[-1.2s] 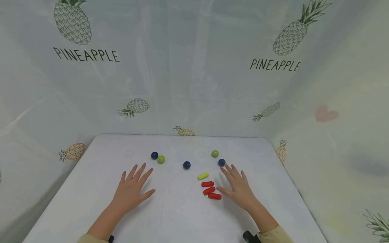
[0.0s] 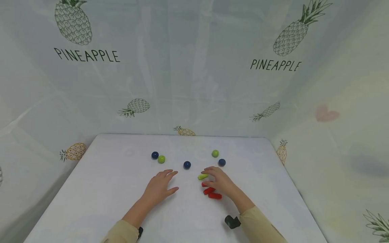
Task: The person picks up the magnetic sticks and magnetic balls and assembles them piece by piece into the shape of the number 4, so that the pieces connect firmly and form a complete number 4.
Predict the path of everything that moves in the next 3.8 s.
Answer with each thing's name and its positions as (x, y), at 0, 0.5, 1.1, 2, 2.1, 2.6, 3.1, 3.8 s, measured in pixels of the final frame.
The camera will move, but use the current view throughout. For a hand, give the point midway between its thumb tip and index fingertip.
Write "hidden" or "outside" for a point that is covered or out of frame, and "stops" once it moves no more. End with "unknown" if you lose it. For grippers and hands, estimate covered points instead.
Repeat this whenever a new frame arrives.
lime green magnetic stick: (203, 176) (203, 176) (203, 176) (196, 176) (194, 176) (184, 176) (175, 177) (170, 176)
left hand: (177, 183) (182, 187) (184, 188) (177, 185) (176, 184) (166, 178) (158, 170) (157, 161)
right hand: (204, 181) (201, 180) (201, 180) (194, 180) (192, 180) (182, 180) (173, 178) (168, 175)

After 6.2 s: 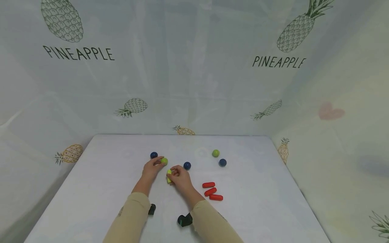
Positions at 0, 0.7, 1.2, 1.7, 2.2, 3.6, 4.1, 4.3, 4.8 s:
left hand: (163, 162) (165, 166) (165, 167) stops
right hand: (168, 175) (168, 176) (168, 176) (168, 176) (168, 177) (188, 161) (201, 159) (206, 159) (214, 157)

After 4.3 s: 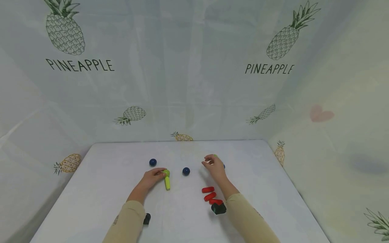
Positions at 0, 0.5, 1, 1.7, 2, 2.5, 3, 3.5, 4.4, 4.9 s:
green magnetic ball: (214, 157) (214, 157) (214, 158) (214, 158) (213, 157) (214, 157) (210, 153) (204, 157) (194, 168) (189, 175)
right hand: (204, 162) (212, 161) (215, 158) (215, 160) (215, 159) (215, 158) (211, 155) (205, 158) (195, 170) (190, 177)

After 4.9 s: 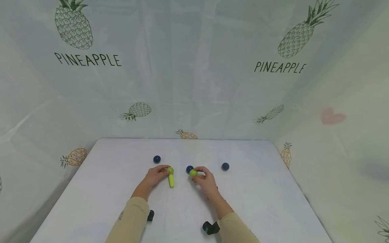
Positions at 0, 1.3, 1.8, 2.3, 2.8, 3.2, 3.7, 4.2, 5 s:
green magnetic ball: (193, 173) (183, 185) (179, 187) (177, 188) (175, 188) (175, 188) stops
right hand: (194, 176) (179, 187) (176, 190) (174, 191) stops

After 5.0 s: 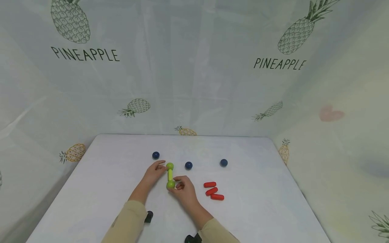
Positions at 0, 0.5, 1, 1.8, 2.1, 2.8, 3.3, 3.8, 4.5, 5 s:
left hand: (165, 166) (164, 173) (167, 179) (171, 184) stops
right hand: (170, 187) (178, 188) (188, 189) (203, 188) (210, 187) (215, 191) (215, 192) (215, 192) (215, 193) (215, 189)

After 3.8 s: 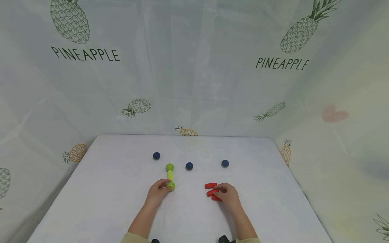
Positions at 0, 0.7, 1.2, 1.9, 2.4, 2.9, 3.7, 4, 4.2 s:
red magnetic stick: (212, 192) (211, 191) (210, 188) (202, 185) (196, 186) (189, 188) (185, 190) stops
left hand: (171, 187) (170, 187) (170, 187) (171, 188) (171, 189) (173, 191) (175, 192) stops
right hand: (216, 193) (216, 194) (216, 190) (207, 186) (200, 188) (193, 189) (188, 191) stops

